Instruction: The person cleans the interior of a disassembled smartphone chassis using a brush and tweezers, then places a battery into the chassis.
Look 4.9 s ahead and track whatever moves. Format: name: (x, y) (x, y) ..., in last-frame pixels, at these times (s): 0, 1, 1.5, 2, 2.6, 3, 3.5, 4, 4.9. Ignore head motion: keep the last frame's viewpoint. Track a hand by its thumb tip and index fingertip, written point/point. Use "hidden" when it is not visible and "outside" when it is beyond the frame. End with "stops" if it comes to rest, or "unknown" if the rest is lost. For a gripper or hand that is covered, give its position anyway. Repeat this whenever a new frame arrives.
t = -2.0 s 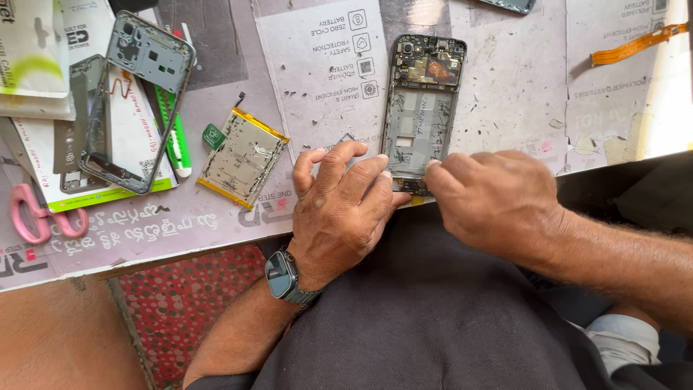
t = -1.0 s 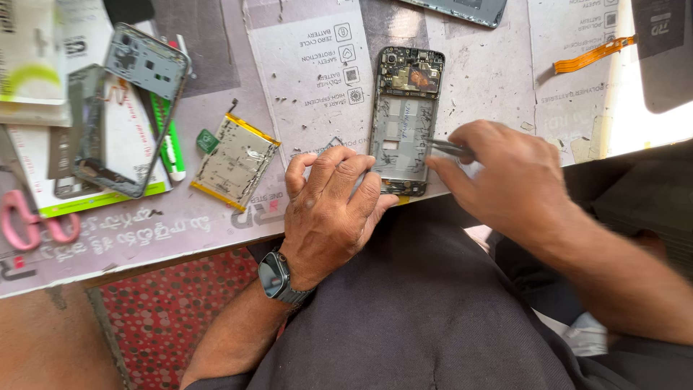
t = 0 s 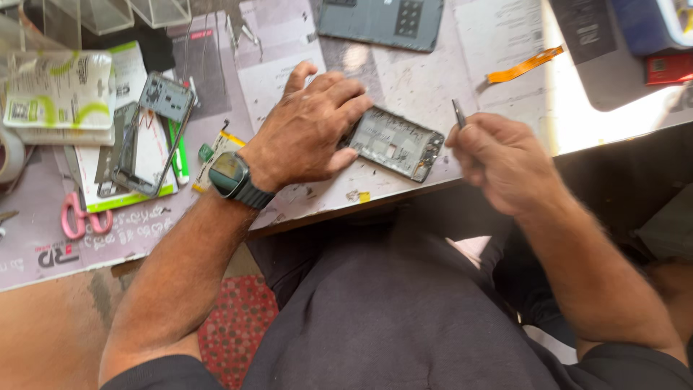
open smartphone chassis: (388, 141) (380, 128) (380, 122) stops
metal tweezers: (462, 122) (399, 136) (405, 118) (404, 118) (402, 118) (398, 120) (382, 142) hidden hidden
left hand: (352, 152)/(368, 100) (380, 175)/(343, 136) (380, 175)/(345, 129) stops
right hand: (466, 127)/(451, 142) (403, 140)/(404, 131) (410, 123)/(408, 127) (423, 140)/(416, 136) (411, 129)/(408, 129) (410, 132)/(408, 132) (400, 143)/(392, 137) (399, 141)/(393, 138) (428, 123)/(426, 124)

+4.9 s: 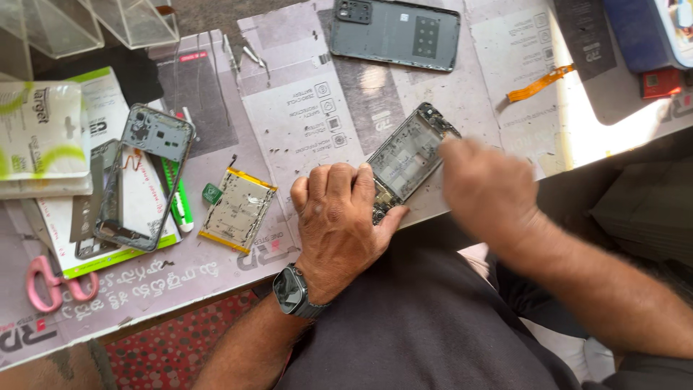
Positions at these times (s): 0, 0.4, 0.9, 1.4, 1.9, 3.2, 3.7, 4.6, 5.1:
metal tweezers: hidden hidden (439, 140) (436, 140) (433, 140) (421, 149) (414, 158) (402, 174) (417, 152)
right hand: (452, 160)/(451, 162) (449, 160)/(449, 161) (454, 152)/(445, 135) (447, 161)/(444, 153) (446, 159)/(441, 150) (436, 160)/(431, 146) (438, 168)/(429, 151) (423, 177)/(415, 155) (436, 175)/(422, 159)

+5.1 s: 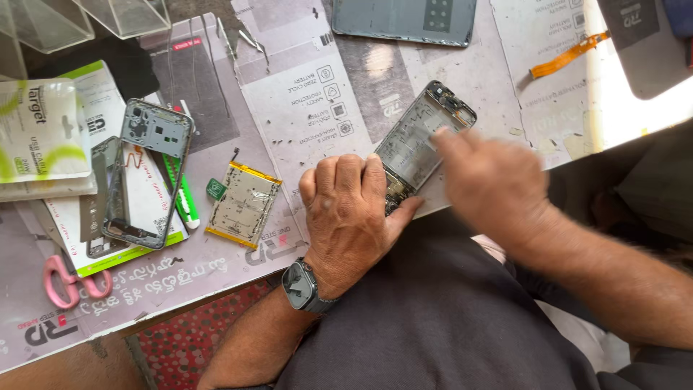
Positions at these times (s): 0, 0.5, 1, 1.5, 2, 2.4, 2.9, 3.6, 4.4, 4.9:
metal tweezers: (433, 139) (413, 173) (438, 142) (440, 139) (448, 122) (452, 120) (459, 117) (446, 130) stops
right hand: (454, 164)/(439, 146) (441, 181)/(427, 153) (451, 163)/(444, 148) (460, 147)/(454, 135) (466, 148)/(463, 136) (472, 147)/(465, 130) (474, 141)/(467, 120) (462, 152)/(456, 131) (466, 148)/(459, 116) (473, 157)/(473, 136)

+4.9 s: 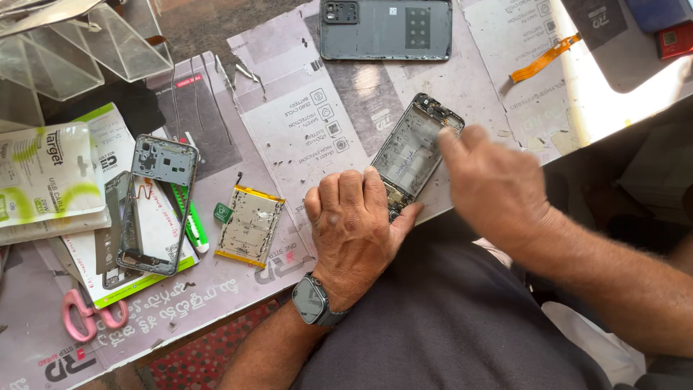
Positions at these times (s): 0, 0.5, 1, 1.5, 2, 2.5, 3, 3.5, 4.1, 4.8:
metal tweezers: (437, 140) hidden hidden hidden hidden hidden hidden hidden (405, 170) (414, 148)
left hand: (419, 209)/(372, 174) (412, 214)/(375, 170) (411, 210)/(374, 168) (410, 210)/(371, 167) (410, 210)/(370, 168) (409, 210)/(372, 172) (412, 215)/(378, 189) (409, 219)/(369, 193) (405, 213)/(365, 192) (402, 208)/(364, 170)
right hand: (463, 163)/(460, 143) (456, 156)/(447, 144) (448, 165)/(435, 147) (447, 148)/(438, 129) (449, 155)/(431, 137) (449, 156)/(434, 133) (460, 149)/(451, 145) (434, 178)/(423, 156) (433, 177)/(412, 153) (429, 166)/(418, 151)

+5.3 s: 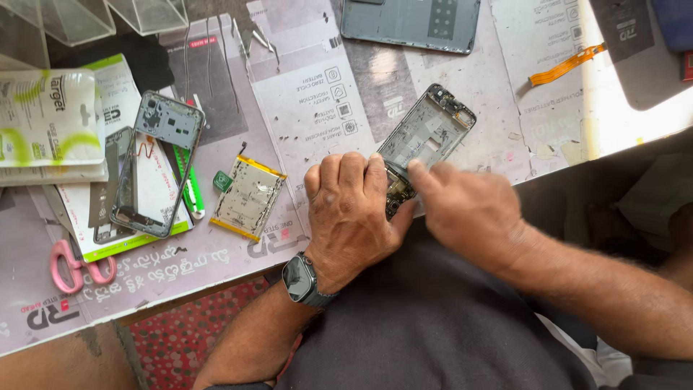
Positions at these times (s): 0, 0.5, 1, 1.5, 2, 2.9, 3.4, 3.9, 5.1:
metal tweezers: (407, 171) (420, 147) hidden hidden hidden (411, 175) (447, 121) (439, 138) (455, 113)
right hand: (433, 179)/(416, 152) (435, 168)/(429, 155) (436, 179)/(434, 164) (447, 175)/(431, 163) (445, 180)/(431, 156) (436, 175)/(419, 148) (460, 142)/(452, 134) (465, 145)/(459, 141) (465, 136)/(459, 126)

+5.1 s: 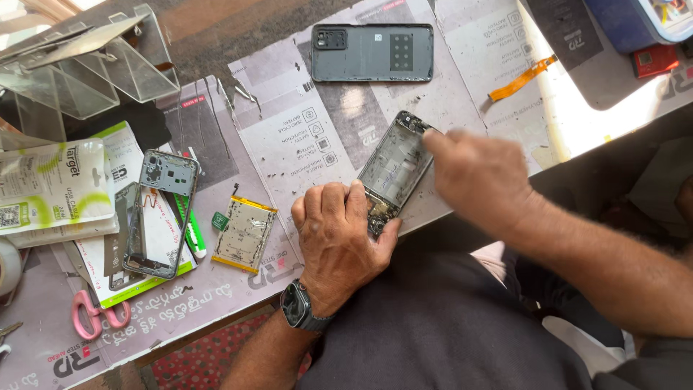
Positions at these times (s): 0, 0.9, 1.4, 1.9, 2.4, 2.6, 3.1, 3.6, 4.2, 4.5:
open smartphone chassis: (395, 172) (394, 171) (394, 184) (392, 189) (391, 170) (390, 167) (386, 166) (389, 165) (386, 171) (388, 171)
metal tweezers: (422, 136) (480, 130) (514, 131) stops
blue cleaning brush: hidden hidden hidden hidden hidden (480, 138) (418, 142) (390, 180) (419, 141) (426, 145)
right hand: (433, 156)/(427, 147) (492, 144)/(492, 136) (544, 130)/(546, 119) outside unknown

